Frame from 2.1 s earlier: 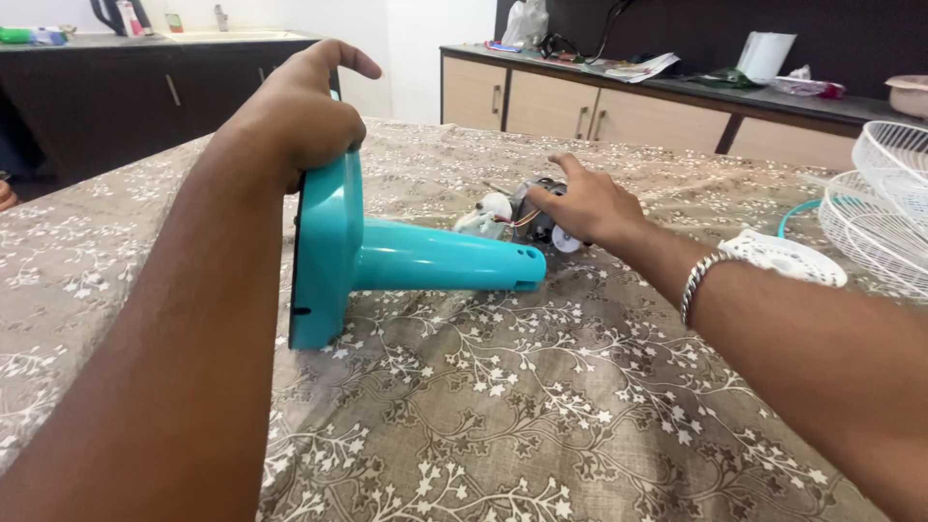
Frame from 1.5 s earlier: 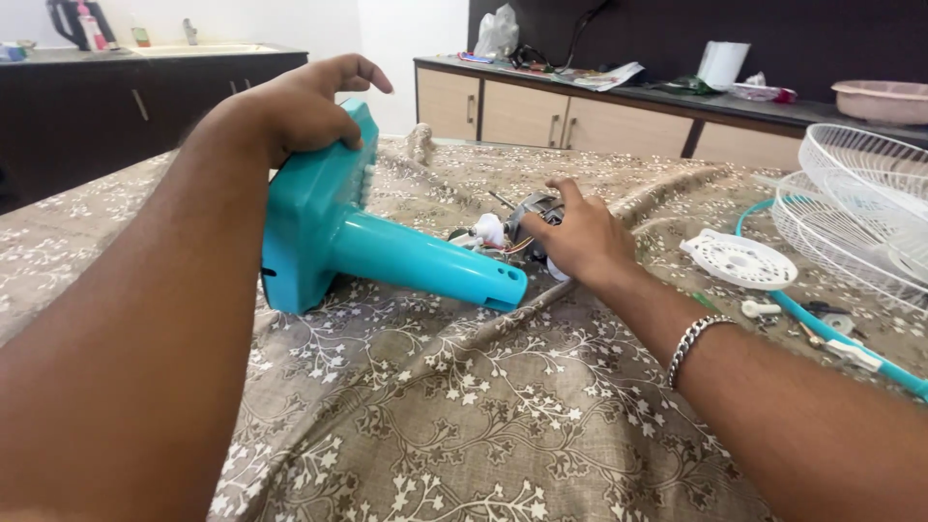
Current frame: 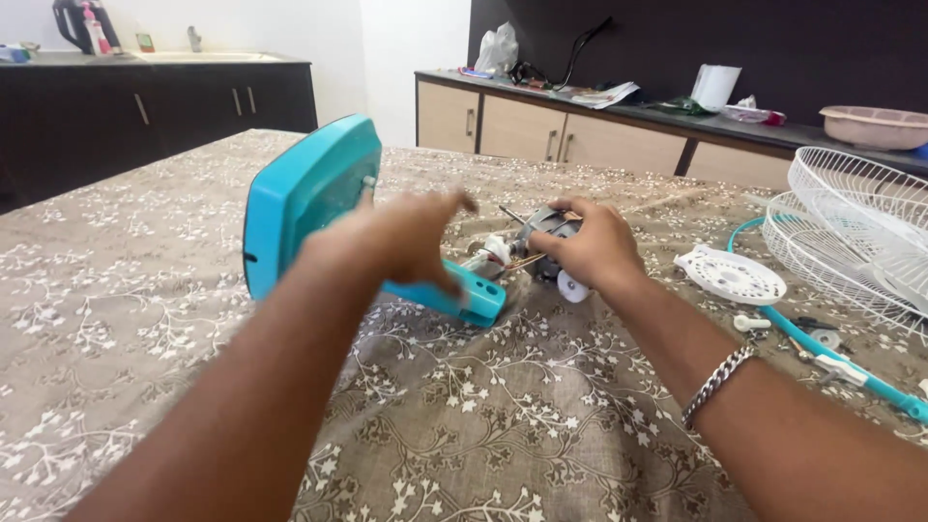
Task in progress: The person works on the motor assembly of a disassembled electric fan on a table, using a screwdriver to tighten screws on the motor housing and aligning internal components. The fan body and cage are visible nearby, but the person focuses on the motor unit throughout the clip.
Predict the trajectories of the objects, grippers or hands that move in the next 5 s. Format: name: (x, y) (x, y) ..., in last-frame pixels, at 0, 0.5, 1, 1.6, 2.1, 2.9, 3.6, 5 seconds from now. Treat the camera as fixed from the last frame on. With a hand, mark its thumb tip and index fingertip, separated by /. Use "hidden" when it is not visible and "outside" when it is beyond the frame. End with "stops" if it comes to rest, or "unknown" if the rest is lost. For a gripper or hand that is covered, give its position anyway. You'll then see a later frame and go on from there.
teal fan base with stand: (326, 210) (339, 212) (370, 231) (370, 231) (370, 231) (370, 231) (392, 224) (384, 220)
metal fan motor: (548, 244) (574, 239) (573, 237) (562, 250) (561, 276) (558, 276) (558, 276) (578, 272)
white plastic neck bracket: (490, 255) (514, 281) (509, 264) (518, 292) (541, 321) (554, 351) stops
left hand: (450, 297)/(460, 211) (415, 258)/(463, 202) (455, 254)/(446, 248) (509, 298)/(510, 279) (519, 331)/(534, 311) (451, 246)/(484, 266) (451, 291)/(385, 287) (576, 312)/(579, 301)
right hand: (532, 244)/(554, 209) (554, 229)/(556, 200) (553, 220)/(553, 199) (542, 238)/(529, 213) (554, 245)/(552, 219) (585, 332)/(586, 321) (588, 322)/(589, 315) (610, 302)/(605, 295)

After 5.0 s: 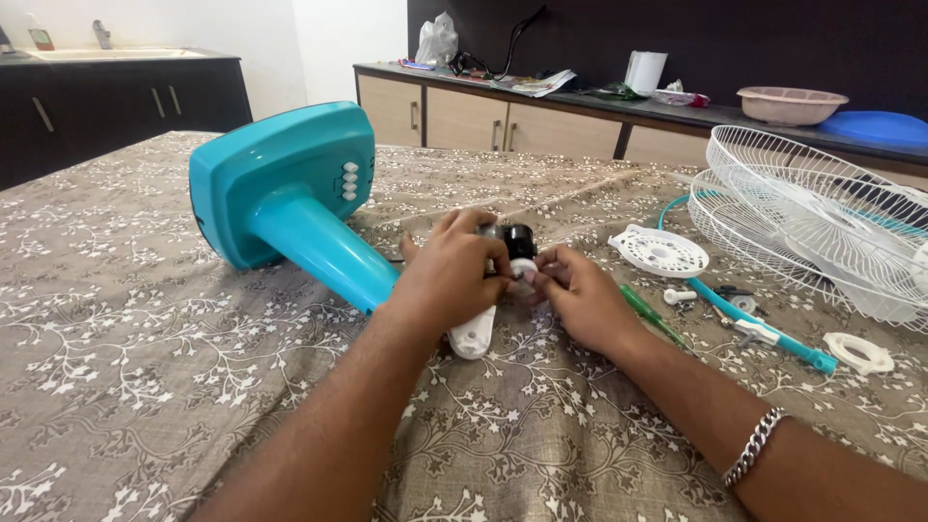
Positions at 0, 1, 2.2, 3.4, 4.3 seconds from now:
white plastic neck bracket: (471, 335) (466, 293) (472, 302) (465, 293) (466, 294)
left hand: (499, 289)/(502, 277) (516, 269)/(525, 212) (524, 281)/(528, 251) (513, 275)/(524, 246) (512, 275)/(523, 245)
right hand: (534, 277)/(531, 270) (530, 266)/(531, 259) (540, 274)/(538, 263) (686, 275)/(690, 272) (681, 306)/(670, 302)

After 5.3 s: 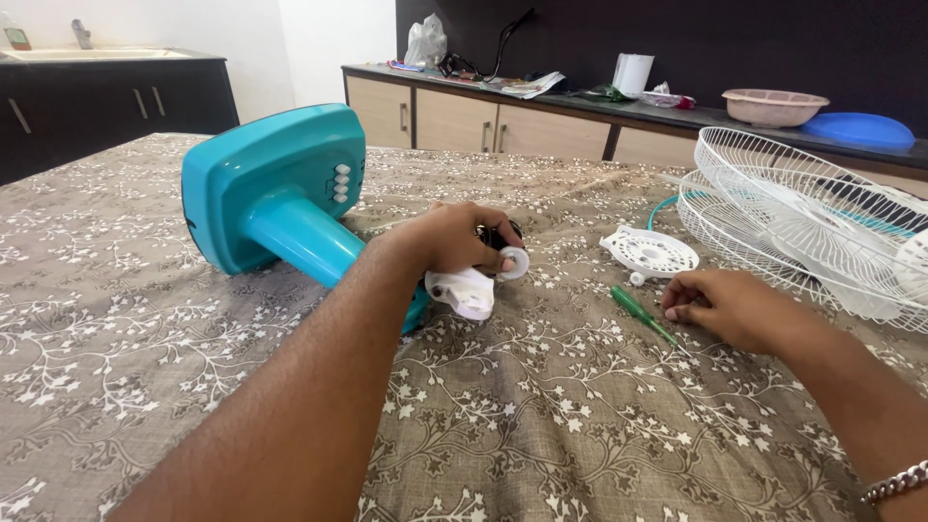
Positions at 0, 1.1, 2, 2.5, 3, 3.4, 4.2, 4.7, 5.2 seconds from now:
right hand: (670, 320)/(670, 318) (532, 259)/(522, 252) (524, 269)/(519, 273) (526, 267)/(519, 265) (523, 261)/(521, 260) (524, 258)/(532, 258) (522, 263)/(530, 261) stops

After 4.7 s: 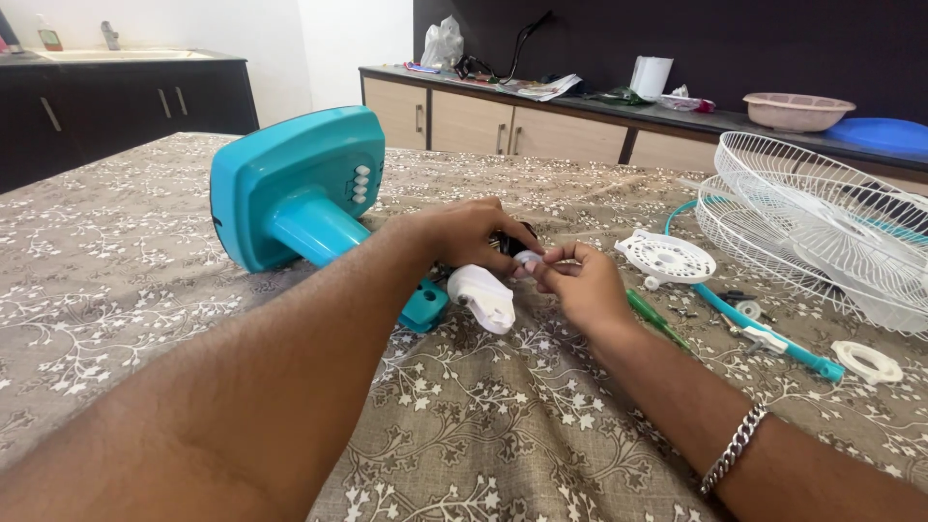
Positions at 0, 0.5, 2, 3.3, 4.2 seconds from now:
green screwdriver: (654, 318) (654, 318) (594, 243) (553, 270) (567, 282)
right hand: (535, 265)/(543, 264) (534, 269)/(540, 267) (573, 249)/(581, 239) (542, 282)/(536, 250) (550, 286)/(583, 282)

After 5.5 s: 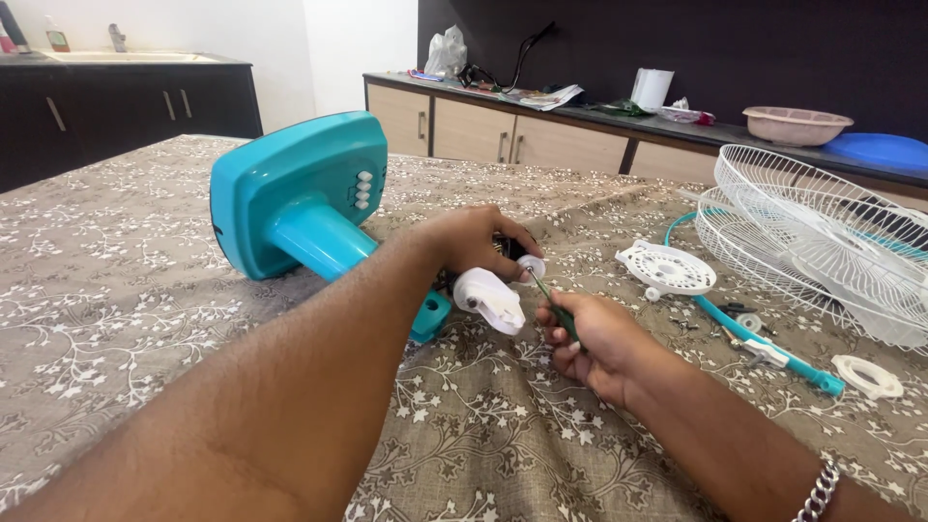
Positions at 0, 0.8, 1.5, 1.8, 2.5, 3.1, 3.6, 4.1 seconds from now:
white plastic neck bracket: (490, 300) (489, 313) (490, 327) stops
green screwdriver: (560, 312) (544, 307) (538, 309) (533, 294) (535, 286) (529, 288) (531, 282) (562, 308)
left hand: (520, 283)/(538, 254) (512, 291)/(534, 250) (509, 294)/(525, 258) (502, 301)/(526, 259) (508, 297)/(524, 259) (510, 295)/(526, 255) (513, 297)/(532, 220) (511, 292)/(512, 231)
right hand: (561, 295)/(551, 313) (548, 295)/(531, 310) (531, 288)/(527, 323) (534, 297)/(528, 311) (540, 295)/(552, 304) (526, 292)/(519, 306) (534, 290)/(549, 294) (543, 278)/(533, 289)

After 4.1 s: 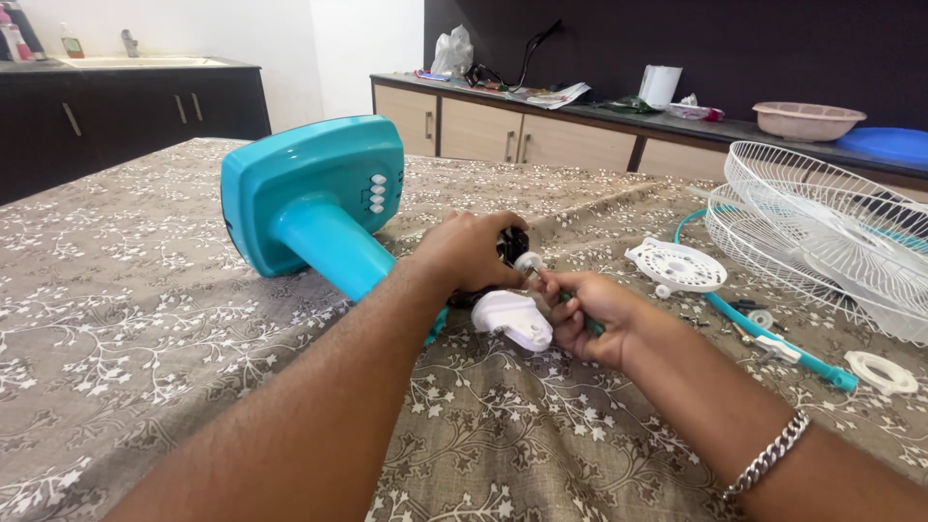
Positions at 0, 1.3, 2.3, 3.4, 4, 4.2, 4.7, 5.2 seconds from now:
teal fan base with stand: (315, 216) (315, 216) (315, 216) (368, 190) stops
metal fan motor: (510, 249) (510, 247) (494, 279) (494, 279) (503, 282) (509, 278) (529, 283) (521, 284)
green screwdriver: (571, 304) (576, 301) (652, 345) hidden hidden hidden hidden hidden
left hand: (520, 289)/(520, 228) (519, 289)/(518, 228) (435, 196)/(400, 171) (485, 252)/(421, 204) (520, 343)/(493, 237) (508, 341)/(517, 229) (494, 332)/(554, 238) (472, 325)/(543, 241)
right hand: (551, 275)/(541, 286) (548, 268)/(546, 280) (582, 291)/(603, 270) (552, 254)/(539, 272) (543, 251)/(523, 283) (550, 252)/(532, 286) (540, 285)/(548, 272) (537, 295)/(538, 300)

